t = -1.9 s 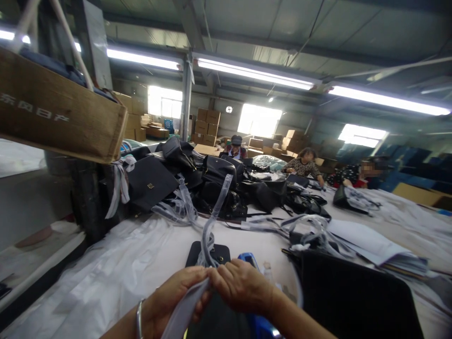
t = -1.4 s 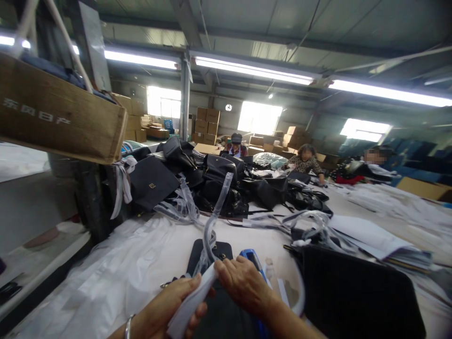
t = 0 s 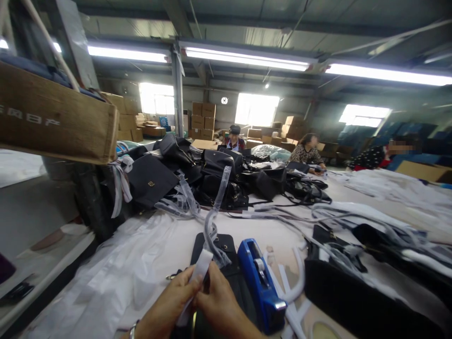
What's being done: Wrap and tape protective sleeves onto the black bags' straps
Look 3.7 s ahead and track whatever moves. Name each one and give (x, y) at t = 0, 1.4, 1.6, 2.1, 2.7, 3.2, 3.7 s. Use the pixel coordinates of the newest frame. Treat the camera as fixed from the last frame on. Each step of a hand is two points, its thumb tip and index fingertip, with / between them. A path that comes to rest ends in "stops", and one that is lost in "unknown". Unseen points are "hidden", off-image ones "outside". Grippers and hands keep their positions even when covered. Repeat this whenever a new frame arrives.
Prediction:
white foam sleeve: (196, 282) (197, 280) (197, 278) (196, 276) (205, 272) (205, 274) (194, 289)
right hand: (199, 293)/(196, 277) (280, 289)/(281, 296) (277, 294)/(277, 301) (288, 313)/(290, 331) (217, 300)/(211, 304) (203, 282)/(208, 255) (201, 279)/(198, 266)

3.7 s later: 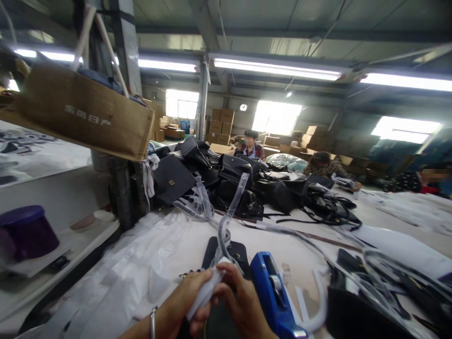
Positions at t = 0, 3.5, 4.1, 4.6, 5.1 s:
white foam sleeve: (205, 293) (203, 302) stops
white foam sleeve: hidden hidden hidden (237, 332) (246, 296)
left hand: (211, 263)/(218, 300) outside unknown

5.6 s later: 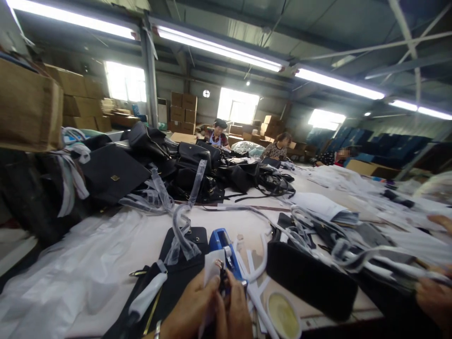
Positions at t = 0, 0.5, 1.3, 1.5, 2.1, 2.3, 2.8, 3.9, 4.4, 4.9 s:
white foam sleeve: (213, 273) (223, 279) (233, 283) (234, 278) (234, 278) (237, 278) (236, 278) (239, 281) (246, 284) (236, 296)
black bag strap with metal clasp: (222, 280) (229, 285) (241, 280) (241, 275) (244, 275) (244, 272) (242, 268) hidden hidden hidden
left hand: (222, 275)/(223, 268) (232, 274)/(239, 293) (244, 291)/(244, 283) unknown
right hand: (221, 292)/(226, 275) (232, 276)/(225, 282) (235, 263)/(238, 270) (236, 260)/(237, 266) (239, 257)/(238, 258) (250, 256)/(243, 253) (247, 270)/(235, 271) (247, 267)/(242, 264) (257, 275)/(250, 267) (251, 267)/(246, 260)

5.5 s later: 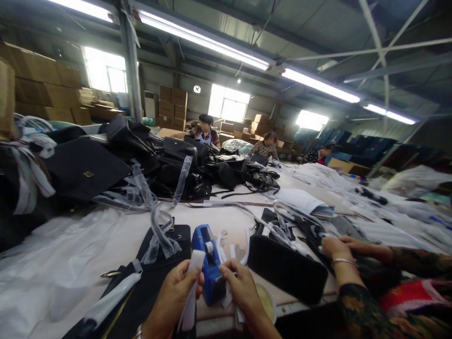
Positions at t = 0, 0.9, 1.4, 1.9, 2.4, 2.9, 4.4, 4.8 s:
white foam sleeve: (192, 285) (196, 285) (194, 282) (194, 278) (200, 282) (187, 289) (187, 293) (189, 294)
left hand: (205, 263)/(203, 273) (208, 266)/(207, 278) (205, 267)/(208, 279) (201, 265)/(206, 267) (211, 268)/(210, 253) (198, 263)/(201, 267) (198, 284)/(198, 297) (199, 281)/(199, 295)
right hand: (223, 267)/(222, 275) (221, 284)/(219, 294) (210, 267)/(206, 260) (207, 263)/(204, 262) (205, 261)/(202, 262) (206, 279)/(201, 272) (198, 309)/(191, 307) (224, 263)/(225, 273)

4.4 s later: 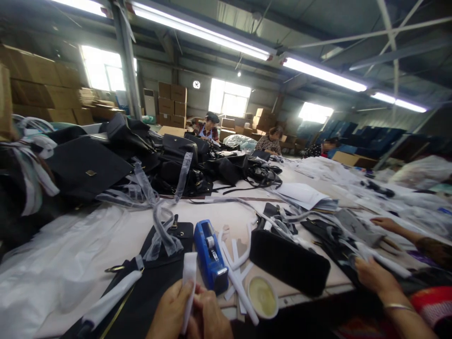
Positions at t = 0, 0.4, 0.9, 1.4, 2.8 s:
right hand: (199, 302)/(193, 300) (225, 257)/(227, 267) (225, 271)/(227, 280) unknown

